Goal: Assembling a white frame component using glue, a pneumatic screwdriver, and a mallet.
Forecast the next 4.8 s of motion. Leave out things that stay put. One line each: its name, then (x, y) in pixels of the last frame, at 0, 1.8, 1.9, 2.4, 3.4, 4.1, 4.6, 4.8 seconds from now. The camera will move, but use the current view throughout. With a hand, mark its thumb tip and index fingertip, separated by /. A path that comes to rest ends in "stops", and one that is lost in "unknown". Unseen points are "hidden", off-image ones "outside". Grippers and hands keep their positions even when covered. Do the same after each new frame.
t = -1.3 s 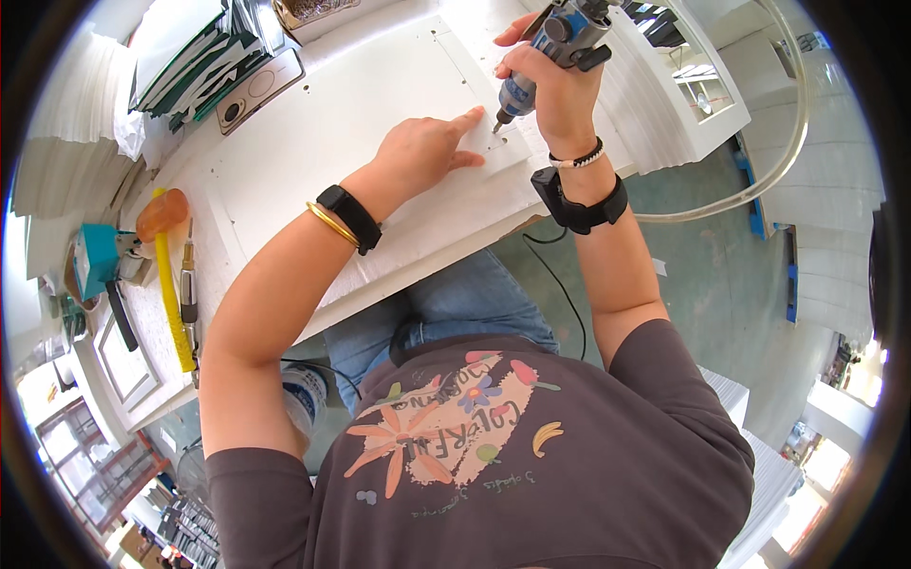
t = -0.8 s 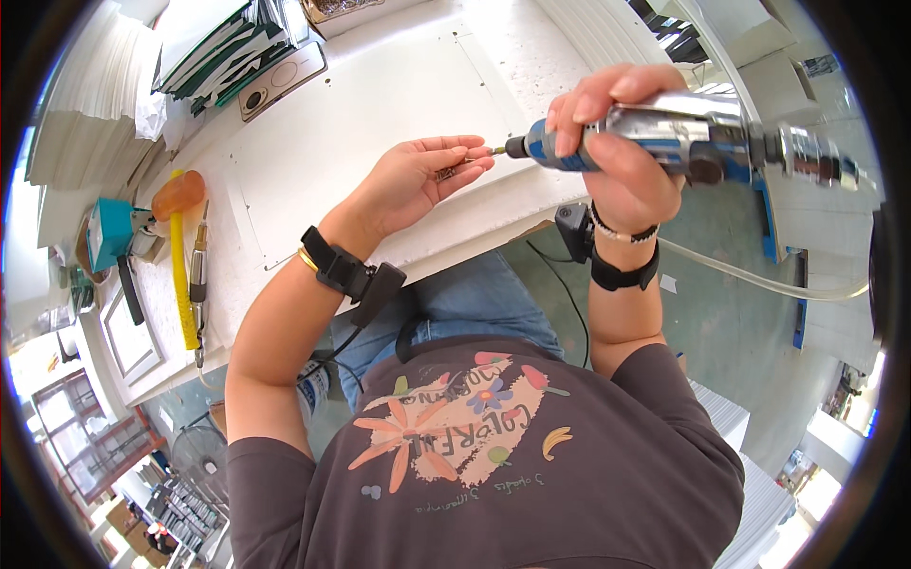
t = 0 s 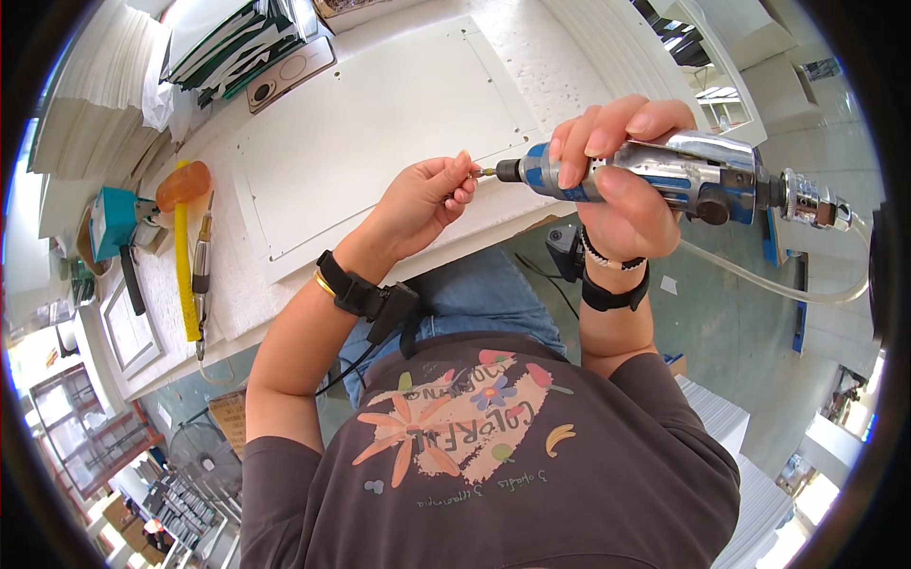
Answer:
blue and silver pneumatic screwdriver: (658, 176) (592, 91) (592, 90) (560, 75) (495, 146) (429, 151) (398, 136) (380, 140)
handful of small screws: (458, 189) hidden hidden hidden (393, 235) (375, 243) (367, 278) (365, 291)
left hand: (461, 153)/(474, 175) (458, 208)/(478, 206) (454, 210)/(475, 208) (432, 224)/(441, 244) (385, 195)/(404, 207) (365, 204)/(395, 205) (367, 258)/(390, 246) (361, 260)/(384, 251)
right hand: (608, 177)/(644, 126) (544, 95)/(548, 81) (542, 95)/(546, 82) (514, 95)/(513, 73) (467, 164)/(462, 91) (413, 165)/(393, 104) (362, 163)/(354, 140) (347, 174)/(339, 152)

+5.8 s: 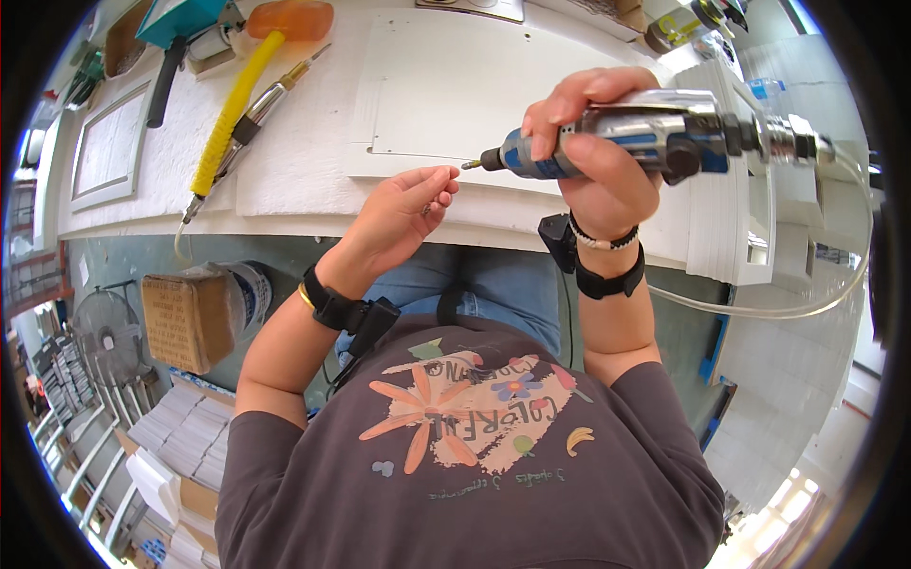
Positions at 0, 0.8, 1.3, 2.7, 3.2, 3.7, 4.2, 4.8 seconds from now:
blue and silver pneumatic screwdriver: (626, 142) (561, 125) (458, 77) (443, 126) (462, 122) (424, 56) (381, 50) (412, 36)
handful of small screws: (428, 208) (400, 221) (384, 229) (369, 210) (369, 196) (373, 217) (376, 237) (374, 209)
left hand: (442, 168)/(455, 178) (409, 164)/(430, 184) (386, 205)/(413, 201) (358, 163)/(384, 173) (351, 154)/(379, 155) (384, 201)/(407, 190) (375, 206)/(401, 201) (348, 165)/(367, 158)
right hand: (580, 142)/(598, 89) (528, 131)/(537, 71) (400, 101)/(398, 64) (393, 166)/(381, 101) (424, 143)/(435, 82) (381, 74)/(381, 43) (341, 89)/(328, 59) (362, 63)/(360, 35)

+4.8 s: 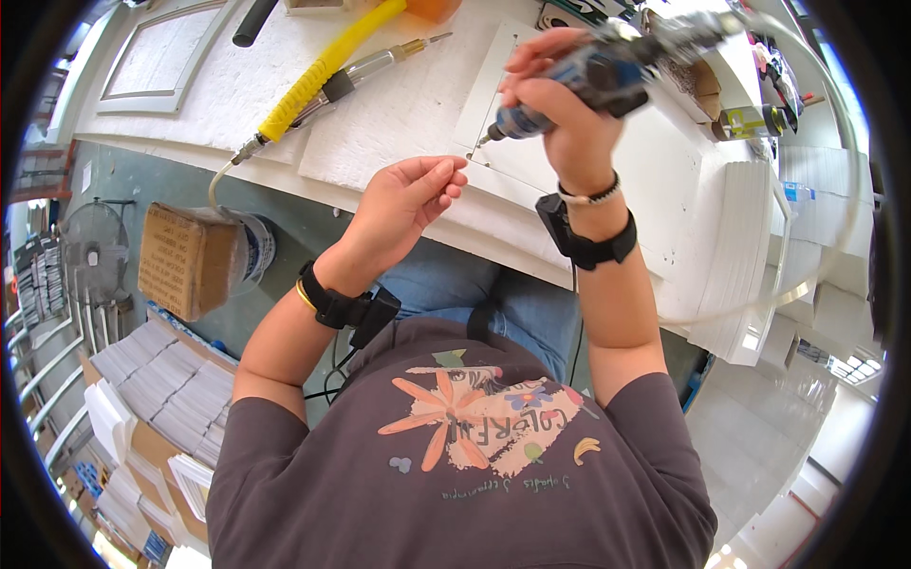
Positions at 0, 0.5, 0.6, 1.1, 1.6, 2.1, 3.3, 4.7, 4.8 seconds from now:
blue and silver pneumatic screwdriver: (587, 83) (682, 158) (677, 156) (671, 113) outside outside (663, 19) outside outside
handful of small screws: (456, 216) (465, 191) (467, 191) (473, 164) (479, 139) (454, 141) (489, 91) (491, 134) (489, 135)
left hand: (446, 164)/(463, 163) (473, 150)/(489, 163) (474, 150)/(491, 164) (484, 136)/(502, 143) (490, 129)/(508, 123) (468, 104)/(485, 118) (500, 53)/(515, 69) (497, 111)/(517, 117) (498, 112)/(516, 117)
right hand: (529, 82)/(535, 54) (661, 160)/(685, 98) (654, 158)/(678, 97) (658, 106)/(661, 61) outside outside (638, 13)/outside outside outside

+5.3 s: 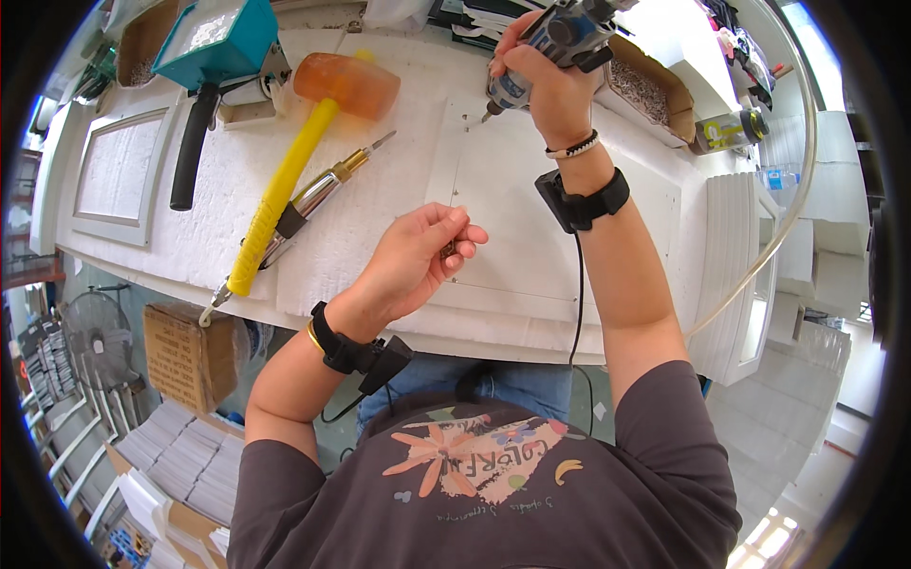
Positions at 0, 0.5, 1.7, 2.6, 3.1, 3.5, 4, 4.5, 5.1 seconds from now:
blue and silver pneumatic screwdriver: (552, 46) (579, 71) (735, 261) (695, 148) (684, 131) (745, 182) (758, 308) (758, 334) (750, 320)
handful of small screws: (450, 249) (468, 223) (564, 251) hidden hidden (566, 188) hidden hidden hidden
left hand: (455, 209)/(468, 222) (483, 188)/(493, 183) (580, 212)/(591, 229) (578, 229)/(571, 158) (576, 227)/(570, 156) (587, 176)/(587, 176) (640, 218)/(641, 214) (653, 235)/(647, 241) (654, 251)/(650, 251)
right hand: (514, 45)/(512, 37) (534, 69)/(534, 48) (726, 250)/(737, 226) (667, 144)/(672, 130) (662, 124)/(664, 111) (718, 172)/(726, 156) (747, 294)/(769, 279) (745, 325)/(769, 310) (750, 310)/(763, 293)

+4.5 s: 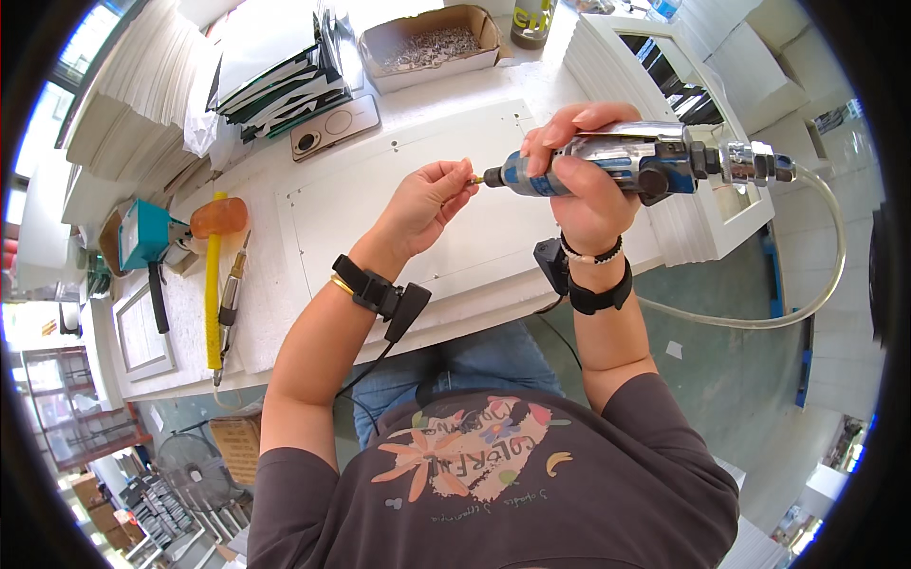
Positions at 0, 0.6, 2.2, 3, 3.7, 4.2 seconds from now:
blue and silver pneumatic screwdriver: (605, 162) (612, 155) (532, 41) (526, 45) (561, 52) (614, 99)
left hand: (463, 162)/(469, 171) (474, 176)/(478, 178) (507, 184)/(486, 123) (508, 184)/(487, 123) (471, 126)/(484, 128) (479, 120)/(499, 119)
right hand: (569, 168)/(585, 121) (597, 144)/(599, 109) (508, 45)/(505, 36) (495, 52)/(495, 44) (525, 61)/(522, 45) (579, 96)/(588, 62)

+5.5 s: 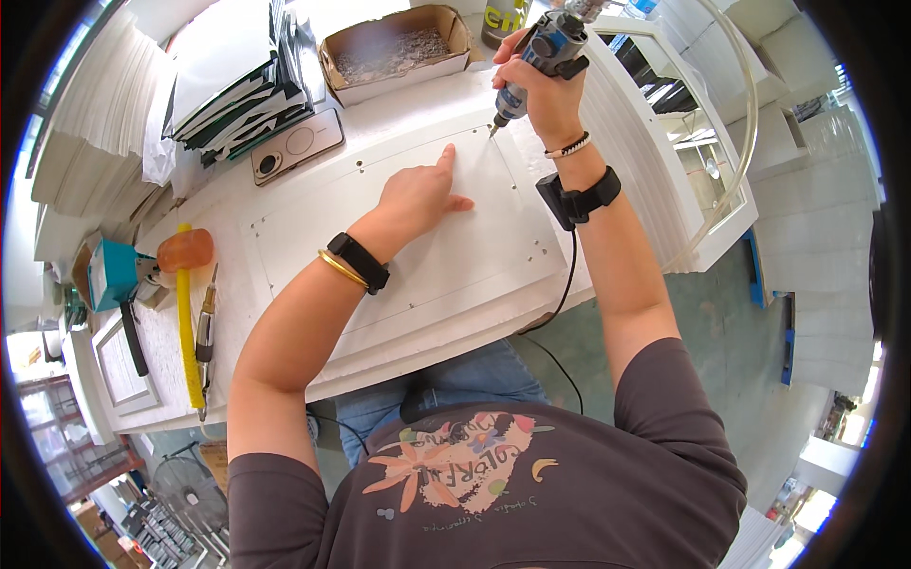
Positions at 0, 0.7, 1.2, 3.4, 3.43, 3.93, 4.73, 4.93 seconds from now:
blue and silver pneumatic screwdriver: (538, 57) (519, 56) (520, 57) (426, 389) (426, 390) (415, 392) (394, 397) (394, 397)
right hand: (508, 63)/(507, 53) (489, 65)/(487, 52) (492, 71)/(489, 60) unknown

